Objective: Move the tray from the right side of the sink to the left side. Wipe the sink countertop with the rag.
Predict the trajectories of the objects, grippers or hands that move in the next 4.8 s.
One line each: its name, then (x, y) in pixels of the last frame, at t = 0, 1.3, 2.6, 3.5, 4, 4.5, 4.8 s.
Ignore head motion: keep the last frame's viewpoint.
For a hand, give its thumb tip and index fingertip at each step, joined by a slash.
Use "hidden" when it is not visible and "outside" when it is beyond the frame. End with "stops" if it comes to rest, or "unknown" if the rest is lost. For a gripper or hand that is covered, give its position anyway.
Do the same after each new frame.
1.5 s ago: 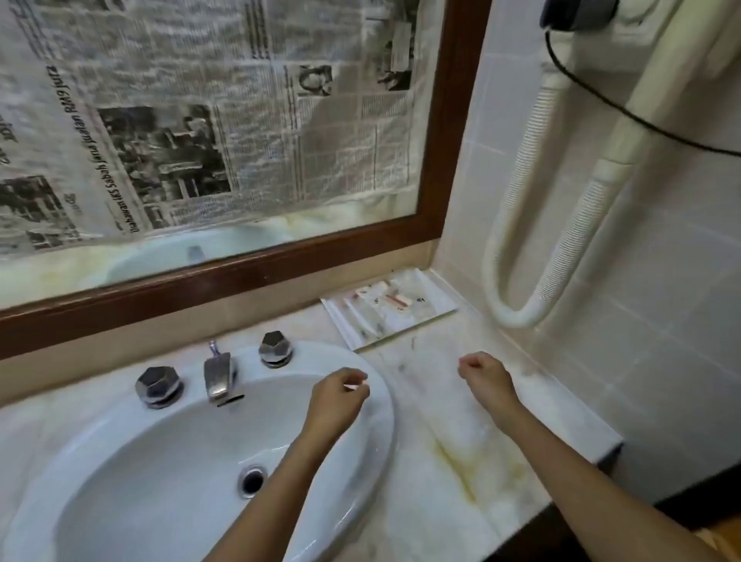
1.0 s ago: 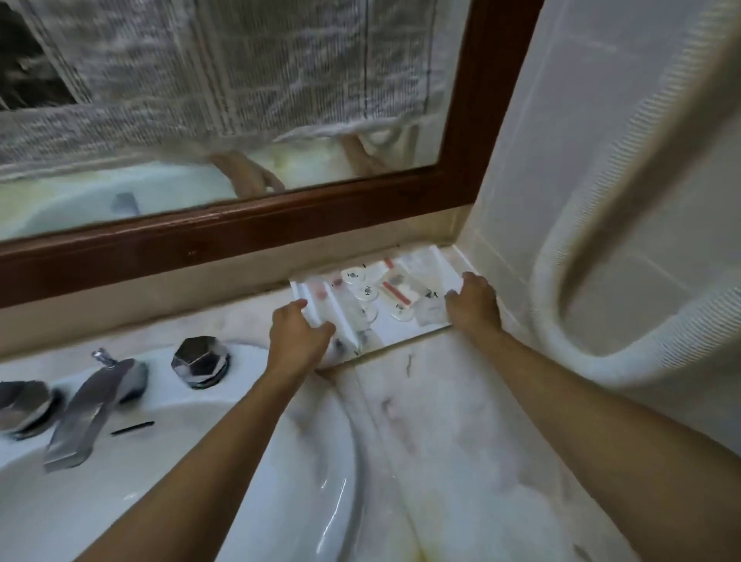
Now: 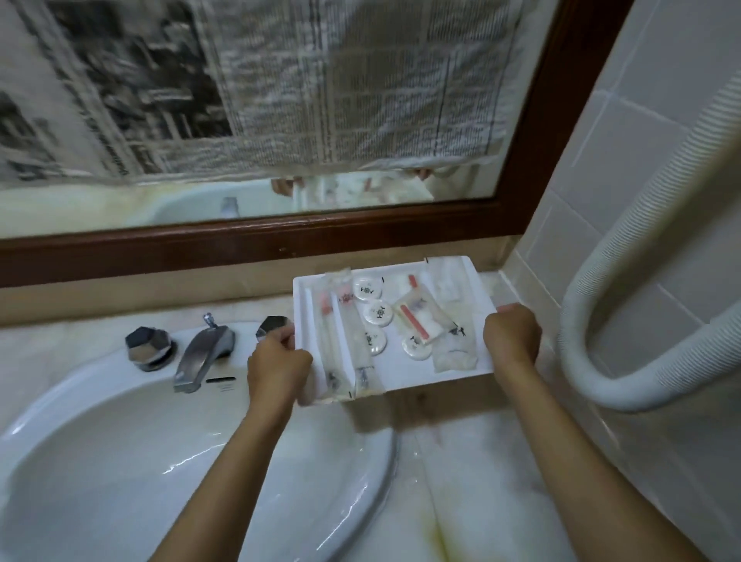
white tray of toiletries: (394, 328) outside outside outside stops
left hand: (297, 361)/(299, 326) outside outside outside outside outside outside
right hand: (505, 325)/(492, 319) outside outside outside outside outside outside

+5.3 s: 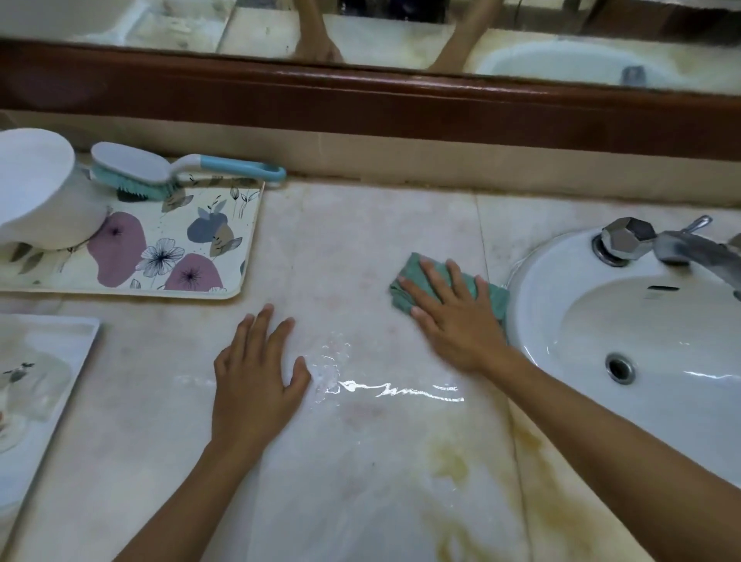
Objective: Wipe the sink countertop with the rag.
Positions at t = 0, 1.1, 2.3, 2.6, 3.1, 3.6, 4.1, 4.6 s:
green rag: (449, 295) (422, 447) (520, 512) (475, 460) (479, 384) outside outside outside
left hand: (298, 360)/(287, 324) (295, 361)/(284, 322) (305, 366)/(291, 331) (365, 376)/(360, 342) (364, 376)/(362, 346) (388, 382)/(376, 358) (716, 521)/(720, 485) outside/(712, 473)
right hand: (416, 306)/(405, 274) (387, 472)/(370, 426) (474, 514)/(471, 460) (429, 453)/(435, 405) (441, 375)/(451, 338) outside/(682, 540) outside outside

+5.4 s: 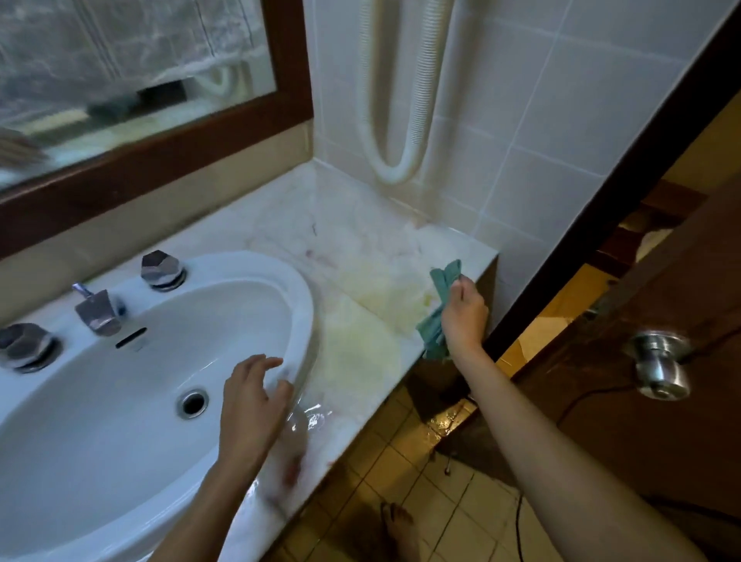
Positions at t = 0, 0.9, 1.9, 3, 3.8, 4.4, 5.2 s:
green rag: (441, 311) (393, 283) (405, 265) (445, 253) (366, 328) (263, 514) outside
left hand: (281, 385)/(283, 365) (304, 335)/(294, 320) (308, 333)/(295, 321) (309, 337)/(294, 329) (292, 393)/(286, 374) outside outside
right hand: (459, 282)/(443, 282) (370, 287)/(358, 268) (379, 264)/(371, 247) (421, 254)/(418, 237) (340, 340)/(327, 315) (238, 559)/(225, 500) outside

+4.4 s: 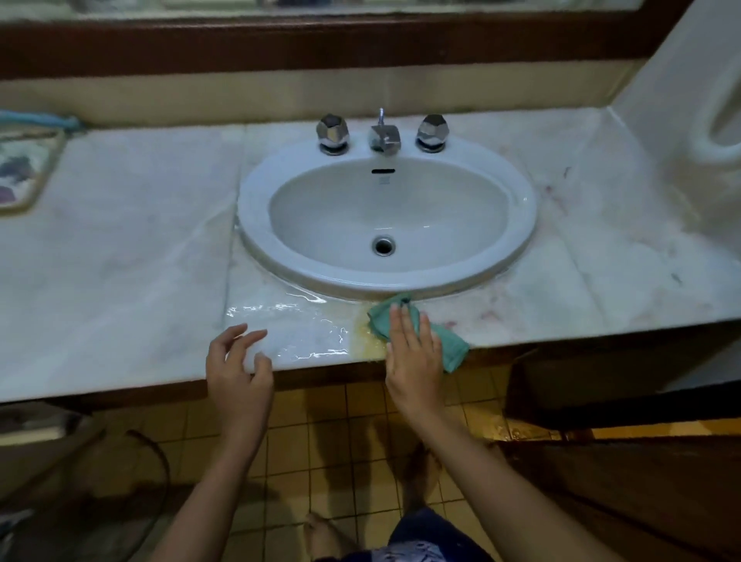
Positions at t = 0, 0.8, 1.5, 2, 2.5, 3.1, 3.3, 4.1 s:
green rag: (417, 333) (288, 295) (215, 289) (220, 244) (171, 339) (197, 273) (211, 236) (147, 246)
left hand: (261, 355)/(268, 334) (58, 337)/(58, 321) (54, 336)/(55, 323) (52, 330)/(51, 313) (21, 325)/(45, 313) (34, 329)/(47, 316) (33, 330)/(45, 317) outside
right hand: (390, 343)/(397, 306) (261, 301)/(259, 273) (215, 274)/(206, 261) (190, 240)/(201, 215) (149, 366)/(130, 343) (171, 294)/(165, 264) (184, 243)/(185, 214) (126, 269)/(117, 251)

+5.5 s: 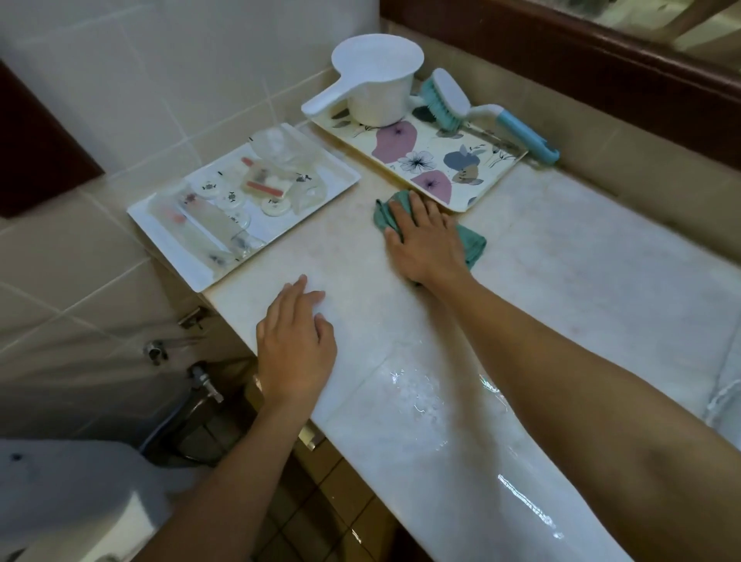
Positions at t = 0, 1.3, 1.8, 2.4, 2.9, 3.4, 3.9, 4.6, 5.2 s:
green rag: (428, 234) (597, 358) outside (643, 340) outside outside outside outside hidden
left hand: (316, 318)/(319, 297) (514, 339)/(517, 312) (513, 325)/(502, 301) (510, 326)/(505, 299) (617, 540)/(632, 506) outside outside outside outside
right hand: (391, 227)/(396, 201) (549, 351)/(552, 310) outside (599, 314)/(612, 284) outside/(664, 550) outside outside outside unknown

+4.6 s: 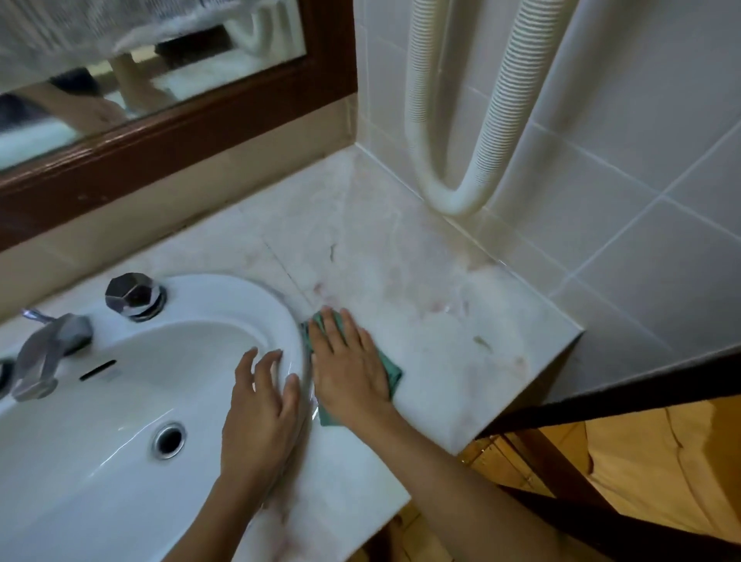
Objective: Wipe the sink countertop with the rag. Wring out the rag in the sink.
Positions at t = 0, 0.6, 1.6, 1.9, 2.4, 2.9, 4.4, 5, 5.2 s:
green rag: (350, 366) (495, 335) (157, 558) outside outside outside outside outside outside
left hand: (289, 375)/(280, 352) (290, 376)/(279, 353) outside/(105, 484) (44, 551)/(27, 464) outside outside outside outside (64, 534)/(55, 512)
right hand: (317, 353)/(316, 319) (473, 311)/(489, 282) (107, 534)/(81, 533) outside outside (15, 459)/(23, 424) outside outside outside

